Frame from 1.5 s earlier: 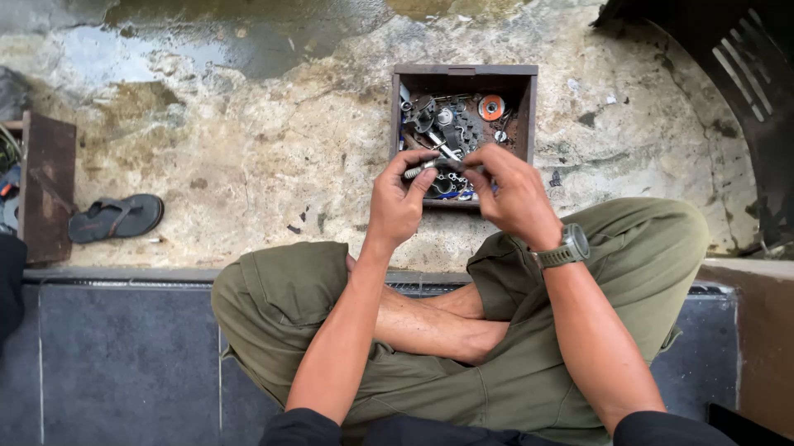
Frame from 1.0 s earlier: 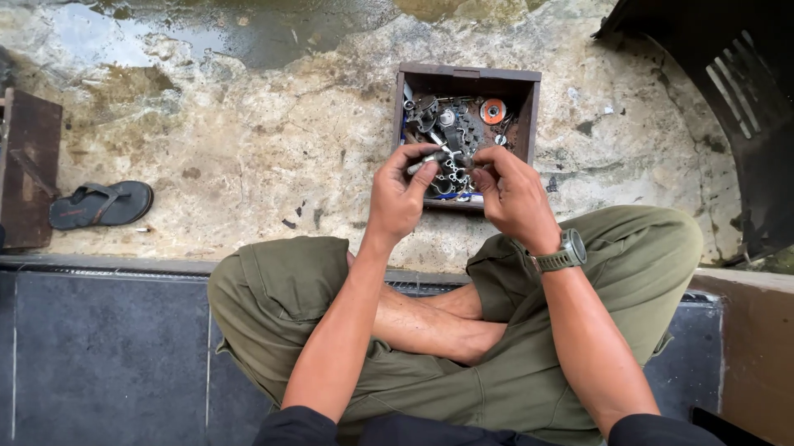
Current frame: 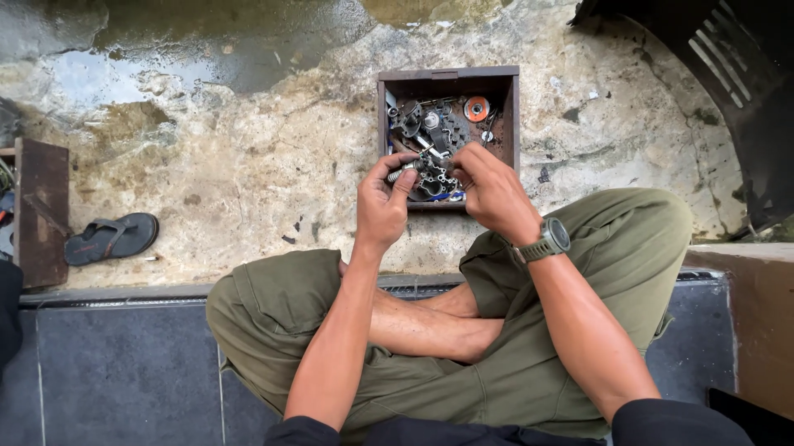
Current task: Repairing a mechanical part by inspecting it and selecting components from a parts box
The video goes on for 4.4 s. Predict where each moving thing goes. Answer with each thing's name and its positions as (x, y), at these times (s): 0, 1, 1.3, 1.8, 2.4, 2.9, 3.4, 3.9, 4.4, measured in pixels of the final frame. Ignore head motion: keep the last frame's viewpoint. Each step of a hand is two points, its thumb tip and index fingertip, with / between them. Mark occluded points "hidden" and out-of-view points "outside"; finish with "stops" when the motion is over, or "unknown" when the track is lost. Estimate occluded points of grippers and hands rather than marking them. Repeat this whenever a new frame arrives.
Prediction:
left hand: (412, 170)/(416, 156) (408, 168)/(411, 158) (394, 165)/(406, 159) (405, 168)/(417, 174) (405, 167)/(417, 177) (396, 164)/(411, 167) (409, 169)/(419, 172) (398, 165)/(411, 167) (407, 167)/(423, 171)

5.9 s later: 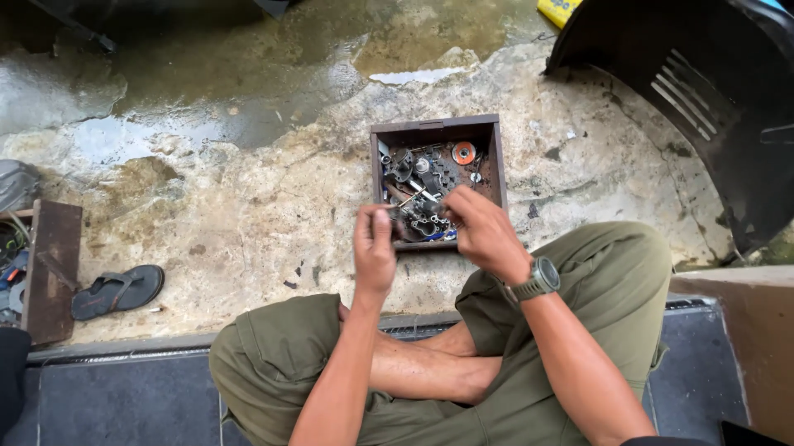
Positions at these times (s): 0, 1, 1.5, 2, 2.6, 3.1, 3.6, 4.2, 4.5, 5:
spark plug: (393, 218) (409, 219) (408, 217) (407, 221) (404, 221) (407, 220) (405, 218) (409, 216) stops
left hand: (382, 212)/(397, 212) (409, 214)/(412, 209) (402, 216)/(408, 210) (405, 219)/(409, 211) (398, 218)/(404, 210) (402, 220)/(408, 212) (398, 220)/(404, 211) (401, 222)/(404, 209) (402, 220)/(405, 208) (417, 222)/(416, 208)

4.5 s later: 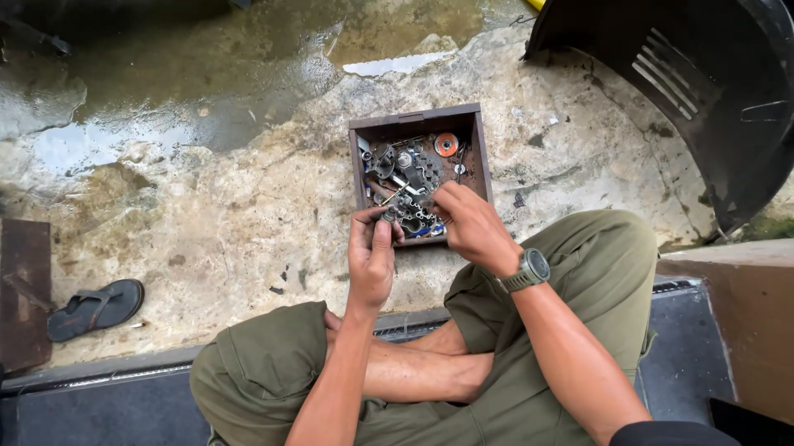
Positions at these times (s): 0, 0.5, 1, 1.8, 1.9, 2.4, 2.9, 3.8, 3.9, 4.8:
flat metal tool with blue handle: (429, 202) (415, 209) (434, 204) (415, 205) (424, 198) (422, 204) (443, 191) (423, 199) (433, 193) (417, 208)
left hand: (382, 225)/(384, 212) (397, 226)/(396, 211) (391, 224)/(390, 209) (398, 222)/(394, 203) (400, 224)/(397, 206) (400, 224)/(394, 205) (401, 225)/(398, 206) (403, 225)/(401, 208) (400, 228)/(400, 211) (406, 226)/(392, 206)
right hand: (437, 206)/(439, 215) (429, 214)/(429, 223) (431, 203)/(435, 205) (427, 206)/(417, 209) (441, 198)/(427, 201) (429, 203)/(418, 201) (436, 196)/(430, 193) (422, 207)/(407, 202) (436, 194)/(423, 191) (423, 208)/(410, 207)

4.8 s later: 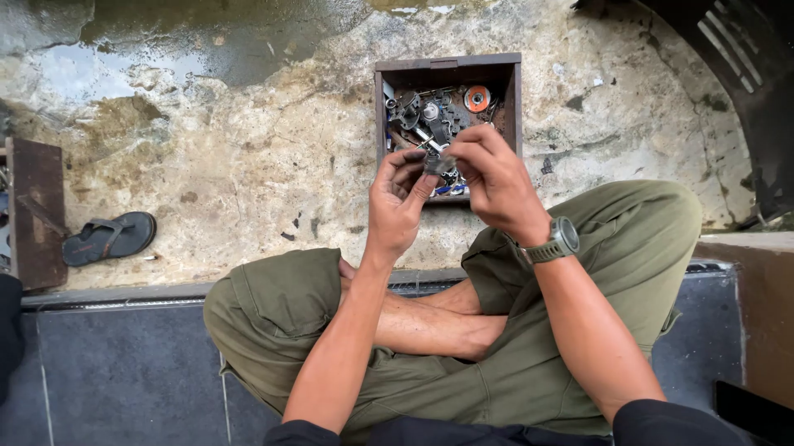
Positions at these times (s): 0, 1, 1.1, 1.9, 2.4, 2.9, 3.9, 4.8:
flat metal tool with blue handle: (449, 157) (458, 151) (459, 149) (455, 153) (449, 158) (448, 160) (475, 141) (462, 148)
left hand: (435, 176)/(422, 153) (442, 179)/(425, 153) (443, 179)/(427, 153) (444, 181)/(426, 153) (450, 184)/(427, 157) (451, 183)/(431, 157) (436, 178)/(430, 155) (435, 183)/(431, 160)
right hand: (456, 157)/(441, 156) (465, 151)/(451, 147) (463, 151)/(453, 143) (461, 155)/(451, 151) (460, 157)/(442, 158) (459, 159)/(446, 160) (478, 141)/(467, 134) (476, 159)/(456, 168)

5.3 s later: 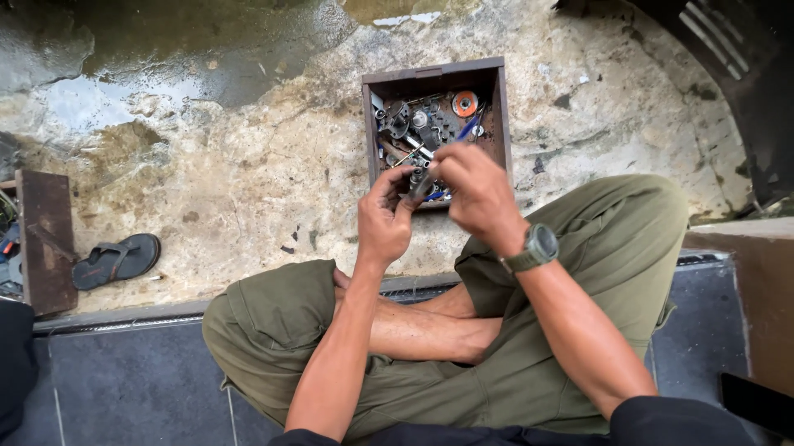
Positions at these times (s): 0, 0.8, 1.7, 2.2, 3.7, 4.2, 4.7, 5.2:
flat metal tool with blue handle: (444, 156) (446, 152) (458, 140) (448, 150) (463, 141) stops
right hand: (456, 166)/(439, 178) (456, 163)/(440, 177) (465, 155)/(445, 168) (458, 165)/(436, 176) (462, 152)/(461, 161) (457, 157)/(455, 169) (466, 154)/(454, 171) (470, 152)/(458, 169)

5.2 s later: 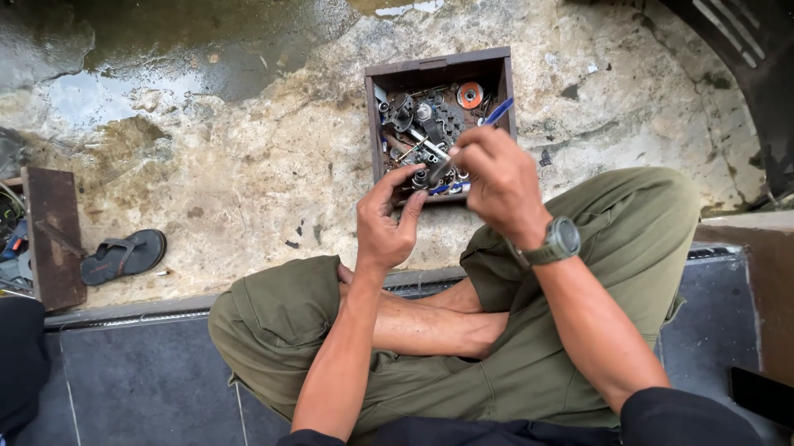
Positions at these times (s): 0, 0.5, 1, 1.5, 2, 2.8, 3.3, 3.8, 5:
spark plug: (419, 180) (417, 180) (416, 176) (416, 197) (411, 205) (424, 190) (425, 198) (424, 199) (424, 191)
flat metal tool with blue handle: (465, 144) (472, 140) (459, 147) (464, 169) (454, 173) (473, 160) (461, 175) (478, 163) (463, 166)
left hand: (420, 192)/(419, 169) (416, 198)/(420, 173) (410, 189)/(417, 156) (419, 210)/(417, 184) (417, 208)/(423, 187) (420, 200)/(425, 181) (426, 215)/(428, 186) (426, 207)/(427, 185) (427, 202)/(428, 180)
right hand: (473, 150)/(460, 168) (468, 147)/(468, 155) (454, 159)/(450, 166) (454, 184)/(453, 192) (448, 191)/(444, 203) (475, 172)/(463, 187) (453, 187)/(454, 198) (464, 176)/(466, 188) (464, 177)/(450, 189)

